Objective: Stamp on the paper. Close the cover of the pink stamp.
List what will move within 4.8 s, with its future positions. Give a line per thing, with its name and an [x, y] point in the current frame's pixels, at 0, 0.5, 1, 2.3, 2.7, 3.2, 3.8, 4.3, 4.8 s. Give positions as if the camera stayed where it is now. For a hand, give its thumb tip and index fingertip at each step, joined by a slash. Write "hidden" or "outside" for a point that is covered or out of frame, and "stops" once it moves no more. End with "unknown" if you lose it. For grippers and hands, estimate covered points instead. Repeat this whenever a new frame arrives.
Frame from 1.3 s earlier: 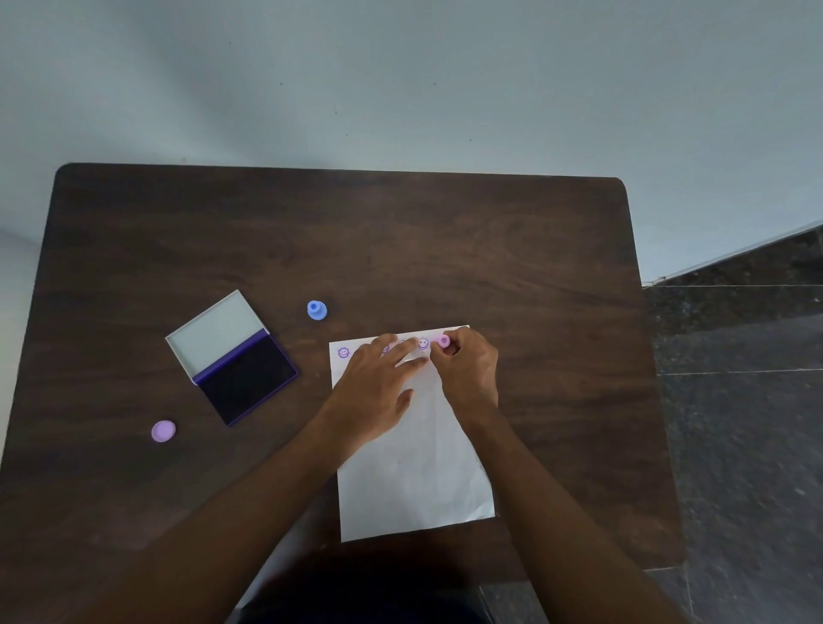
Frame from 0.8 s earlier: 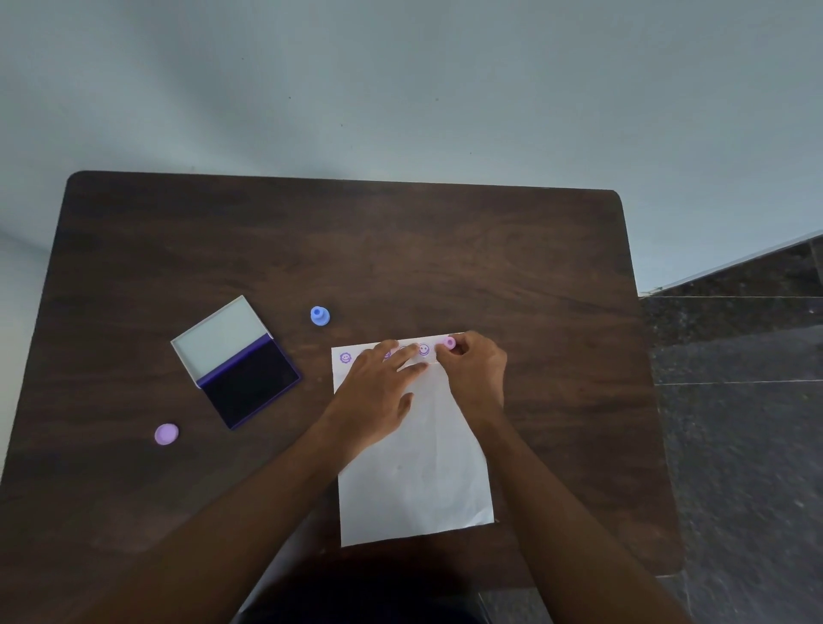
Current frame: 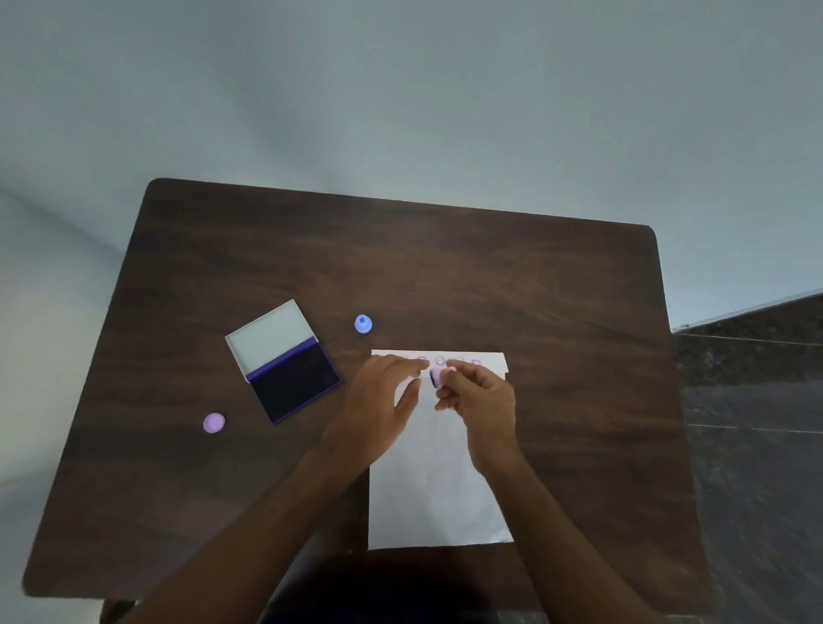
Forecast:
pink stamp: [440, 376] [345, 387] [284, 399] [270, 400] [263, 399] [265, 398] [258, 398] [258, 398] [273, 384]
round pink stamp cap: [213, 422] [213, 422] [213, 422] [205, 417] [211, 411] [254, 401] [255, 398] [248, 399] [260, 387]
left hand: [417, 381]/[418, 360] [291, 412]/[289, 394] [214, 432]/[196, 422] [205, 420]/[202, 409] [204, 420]/[206, 394] [253, 412]/[241, 375] [251, 409]/[246, 378] [242, 405]/[245, 393] [254, 396]/[257, 376]
right hand: [441, 370]/[440, 370] [353, 377]/[345, 378] [289, 389]/[283, 389] [275, 390]/[272, 390] [265, 394]/[263, 394] [269, 394]/[261, 396] [261, 394]/[252, 399] [258, 396]/[257, 392] [264, 386]/[272, 377]

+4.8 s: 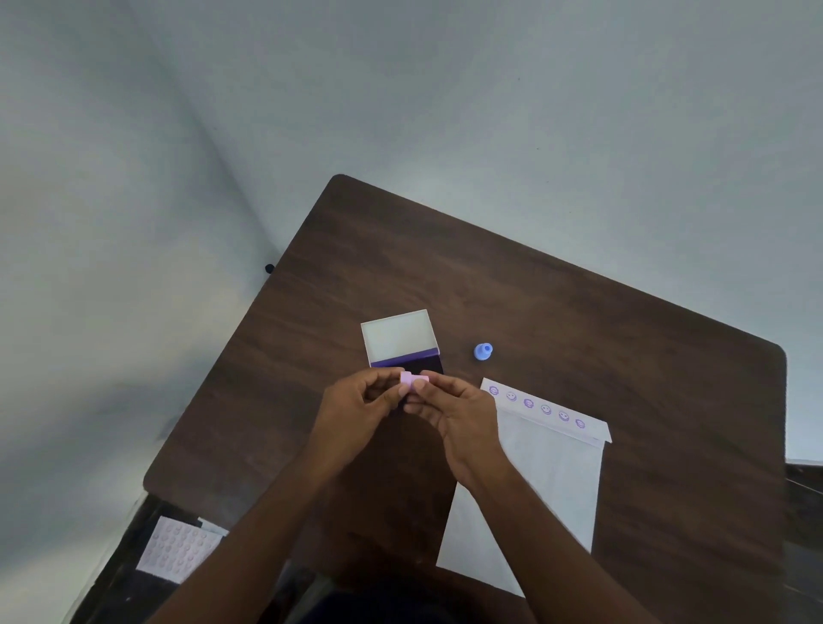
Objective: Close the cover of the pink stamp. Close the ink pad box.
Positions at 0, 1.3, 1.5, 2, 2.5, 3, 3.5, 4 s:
pink stamp: [419, 381] [504, 360] stops
ink pad box with hinged lid: [403, 354] [403, 354] [403, 354] [403, 354] [401, 359] [405, 357] [412, 376] [411, 381]
left hand: [408, 386]/[407, 369] [474, 380]/[468, 367] [470, 379]/[465, 366] [373, 359]/[373, 345] [365, 347]/[357, 337] [366, 336]/[361, 326] [341, 358]/[364, 365] [358, 374]/[373, 378]
right hand: [416, 380]/[417, 374] [506, 354]/[506, 361] [496, 367]/[508, 357] [445, 352]/[451, 329] [421, 346]/[429, 318] [425, 339]/[433, 312] [456, 380]/[454, 348] [452, 395]/[455, 364]

